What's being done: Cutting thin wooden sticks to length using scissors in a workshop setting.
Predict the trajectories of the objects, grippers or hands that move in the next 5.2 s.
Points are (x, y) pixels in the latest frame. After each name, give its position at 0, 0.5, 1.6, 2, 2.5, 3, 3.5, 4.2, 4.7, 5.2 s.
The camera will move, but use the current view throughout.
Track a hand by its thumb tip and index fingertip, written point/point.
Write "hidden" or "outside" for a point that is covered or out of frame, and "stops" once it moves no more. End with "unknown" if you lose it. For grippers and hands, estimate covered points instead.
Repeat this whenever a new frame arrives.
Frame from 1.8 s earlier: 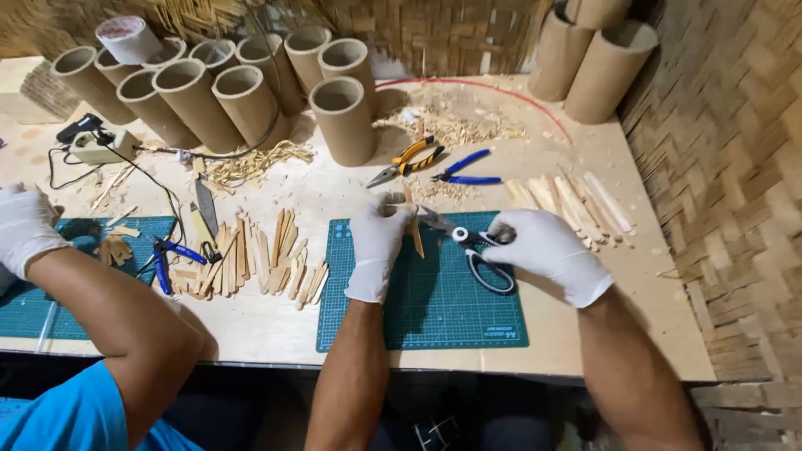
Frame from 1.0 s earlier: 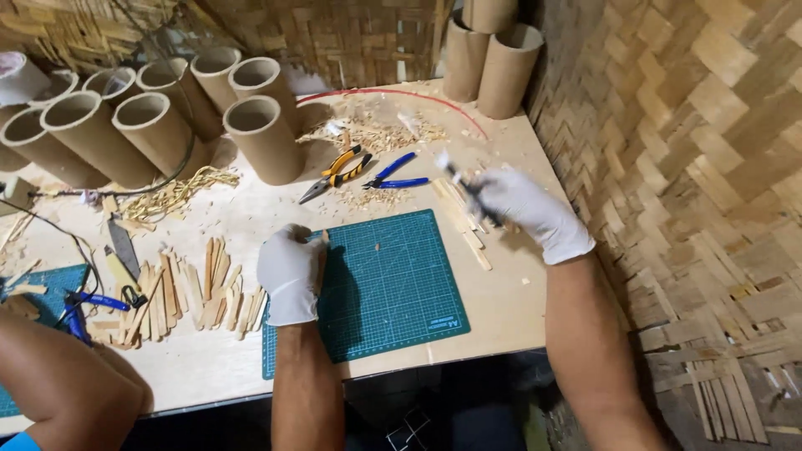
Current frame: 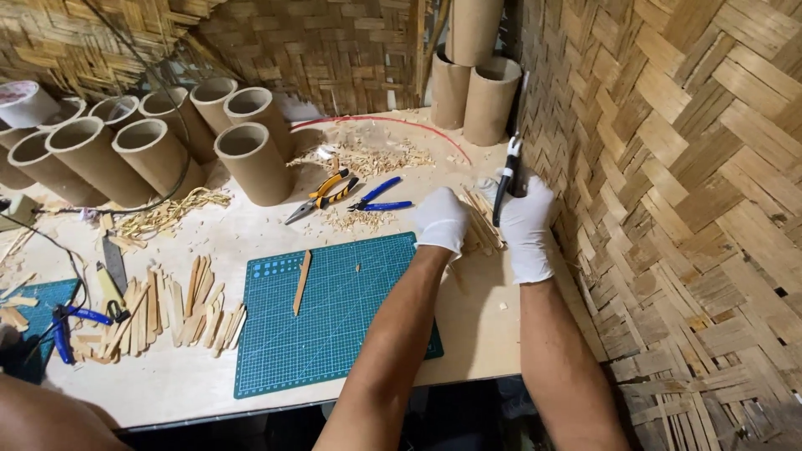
black and white scissors: (510, 165) (495, 167) (373, 255) (375, 261) (375, 260) (376, 257) (373, 258) (378, 251) (389, 232) (385, 245)
thin tan wooden stick: hidden (436, 219) (343, 263) (343, 265) (348, 265) (354, 274) (353, 275) (350, 269) (338, 260) (331, 240)
left hand: (460, 206)/(453, 210) (439, 211)/(440, 210) (337, 228)/(336, 226) (343, 229)/(338, 221) (347, 234)/(342, 227) (356, 243)/(353, 240) (357, 241)/(354, 242) (347, 235)/(349, 230) (337, 239)/(338, 235) (318, 231)/(321, 232)
right hand: (482, 176)/(499, 167) (466, 185)/(473, 187) (364, 284)/(374, 287) (363, 288)/(379, 291) (363, 284)/(381, 293) (366, 282)/(381, 288) (363, 283)/(385, 290) (363, 274)/(377, 279) (391, 256)/(411, 227) (373, 265)/(375, 245)

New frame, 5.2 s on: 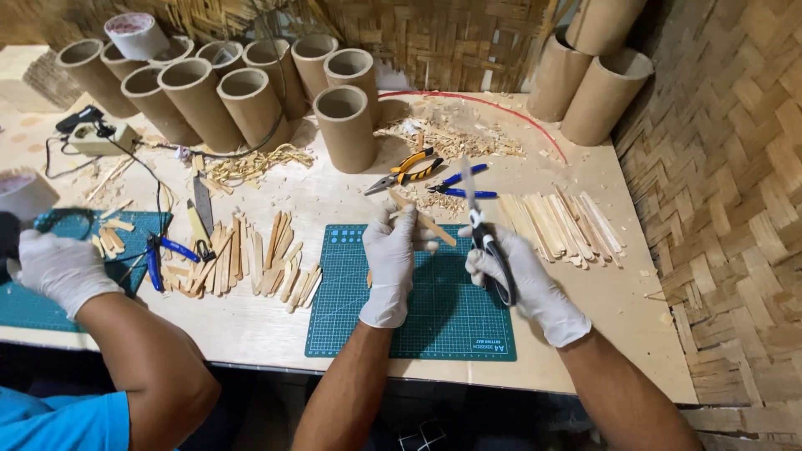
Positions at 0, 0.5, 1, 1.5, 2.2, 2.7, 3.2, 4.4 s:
black and white scissors: (480, 234) (458, 251) (458, 254) (462, 256) (461, 255) (459, 254) (457, 253) (557, 184)
thin tan wooden stick: (422, 218) (397, 212) (397, 209) (399, 200) (403, 204) (401, 207) (401, 206) (393, 260)
left hand: (412, 207)/(413, 208) (391, 201)/(377, 200) (393, 201)/(386, 202) (425, 209)/(428, 216) (431, 213)/(434, 227) (429, 216)/(432, 230) (436, 216)/(440, 230) (385, 286)/(384, 296)
right hand: (465, 252)/(467, 231) (444, 280)/(444, 259) (446, 284)/(446, 260) (443, 279)/(445, 252) (443, 280)/(446, 255) (442, 280)/(449, 251) (441, 278)/(449, 246) (531, 196)/(552, 194)

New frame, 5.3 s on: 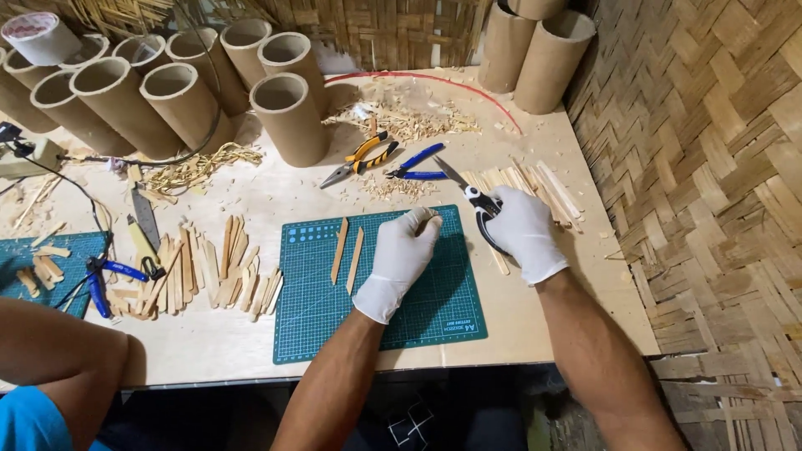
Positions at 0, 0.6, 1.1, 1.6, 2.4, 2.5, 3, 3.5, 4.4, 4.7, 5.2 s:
black and white scissors: (475, 199) (461, 202) (484, 180) (511, 174) (444, 216) (444, 216) (443, 220) (444, 225) (448, 211) (470, 191) (472, 193)
thin light wooden stick: hidden hidden hidden (483, 208) (418, 224) (417, 224) (417, 226) (417, 234) (412, 223) (415, 202) (449, 213)
round-ended orange-brown wooden stick: (437, 223) (437, 217) (464, 226) (462, 220) stops
left hand: (439, 219)/(440, 220) (437, 204)/(439, 198) (470, 223)/(465, 216) (464, 208)/(457, 189) (420, 189)/(416, 189) (418, 189)/(415, 188) (421, 191)/(418, 194) (420, 193)/(418, 199) (402, 187)/(403, 191) (394, 186)/(394, 194) (450, 223)/(446, 213)
right hand: (482, 213)/(487, 200) (446, 240)/(448, 209) (460, 202)/(474, 169) (485, 189)/(500, 158) (430, 240)/(433, 222) (429, 241)/(434, 221) (428, 245)/(430, 227) (432, 249)/(429, 233) (417, 234)/(427, 205) (438, 219)/(452, 188) (451, 215)/(464, 176)

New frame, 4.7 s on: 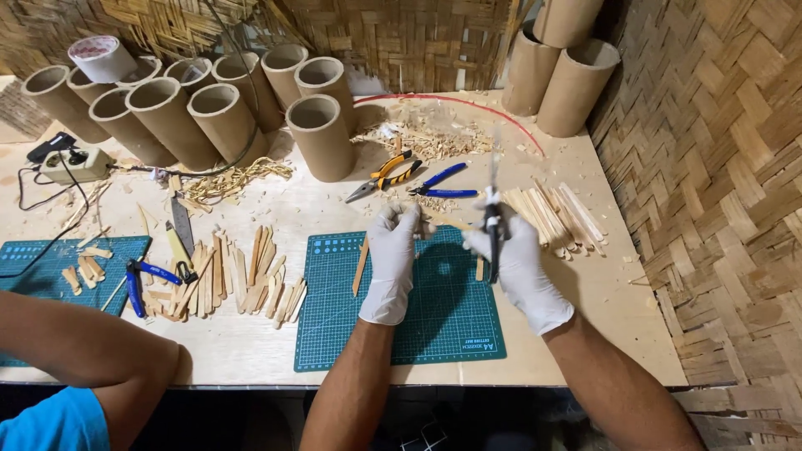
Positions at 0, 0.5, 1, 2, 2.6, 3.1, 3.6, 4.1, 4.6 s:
black and white scissors: (493, 209) (494, 212) (460, 231) (456, 236) (460, 235) (460, 235) (518, 196) (532, 183) (549, 179)
thin light wooden stick: (437, 218) (470, 231) (428, 217) (430, 242) (440, 253) (440, 254) (379, 265) (372, 256) (366, 248)
round-ended orange-brown wooden stick: (480, 264) (480, 264) (480, 264) (480, 264) (480, 264) (480, 264) (480, 264) (480, 264) (485, 226)
left hand: (418, 202)/(417, 210) (472, 240)/(468, 231) (432, 209)/(429, 210) (437, 209)/(434, 201) (450, 222)/(446, 218) (448, 221)/(446, 222) (398, 214)/(389, 207) (423, 248)/(409, 238) (482, 229)/(472, 233)
right hand: (460, 235)/(475, 206) (473, 233)/(487, 194) (445, 255)/(449, 239) (441, 263)/(443, 249) (444, 260)/(450, 249) (445, 258)/(448, 249) (498, 206)/(509, 193) (513, 192)/(527, 185) (533, 188)/(543, 178)

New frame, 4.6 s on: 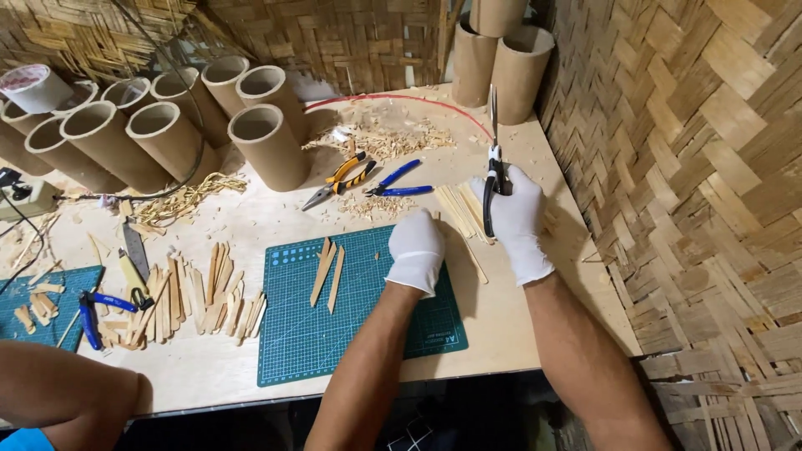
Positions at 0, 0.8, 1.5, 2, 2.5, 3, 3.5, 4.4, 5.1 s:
black and white scissors: (493, 168) (452, 185) (469, 228) (445, 199) (477, 175) (512, 153) (517, 152) (503, 165) (437, 184)
round-ended orange-brown wooden stick: (437, 220) (402, 212) (431, 245) (426, 217) (424, 233) (445, 252) (445, 252) hidden hidden
small bunch of pale wooden sticks: hidden hidden hidden hidden hidden hidden (450, 200) (449, 212) (407, 240)
left hand: (437, 223)/(429, 228) (405, 208)/(408, 191) (427, 230)/(425, 223) (423, 197)/(422, 192) (424, 210)/(418, 212) (432, 192)/(430, 189) (450, 182)/(446, 191) (441, 235)/(441, 233) (412, 230)/(415, 220)
right hand: (478, 178)/(487, 167) (434, 201)/(441, 187) (475, 244)/(480, 233) (427, 227)/(432, 196) (464, 196)/(469, 176) (507, 168)/(518, 153) (506, 165)/(527, 148) (465, 188)/(486, 162) (411, 208)/(426, 175)

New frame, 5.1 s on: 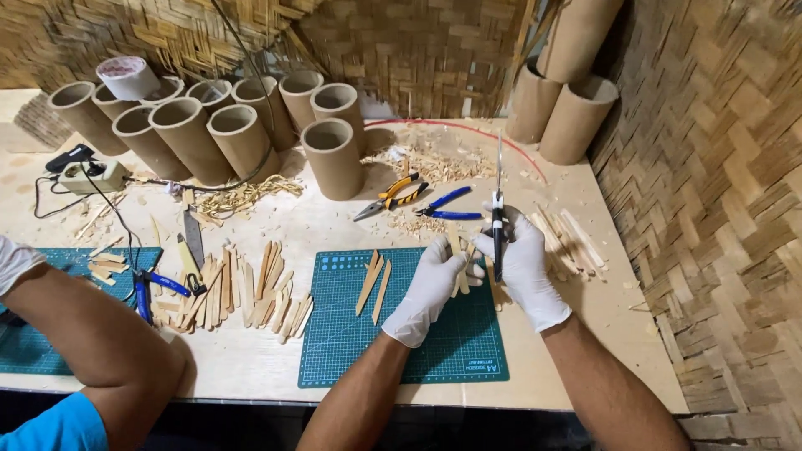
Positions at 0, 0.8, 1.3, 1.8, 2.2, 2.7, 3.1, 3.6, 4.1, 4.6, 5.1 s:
black and white scissors: (497, 213) (455, 251) (459, 254) (461, 257) (461, 255) (460, 254) (465, 252) (518, 220) (494, 230) (468, 255) (461, 253)
small bunch of pale wooden sticks: (460, 263) (420, 233) (419, 240) (422, 247) (425, 248) (425, 247) (424, 242) (422, 238) (456, 261) (423, 242) (427, 243)
left hand: (467, 254)/(470, 245) (434, 231)/(432, 227) (436, 229)/(436, 225) (449, 240)/(450, 240) (446, 241)/(448, 240) (446, 236)/(447, 238) (446, 232)/(445, 235) (436, 229)/(435, 229) (462, 257)/(464, 254) (436, 230)/(433, 222) (444, 229)/(441, 221)
right hand: (469, 233)/(487, 204) (446, 278)/(445, 256) (443, 277)/(445, 258) (443, 277)/(444, 263) (444, 276)/(446, 266) (444, 275)/(447, 265) (444, 272)/(449, 256) (479, 241)/(496, 218) (474, 254)/(490, 221) (450, 270)/(454, 261) (447, 279)/(449, 260)

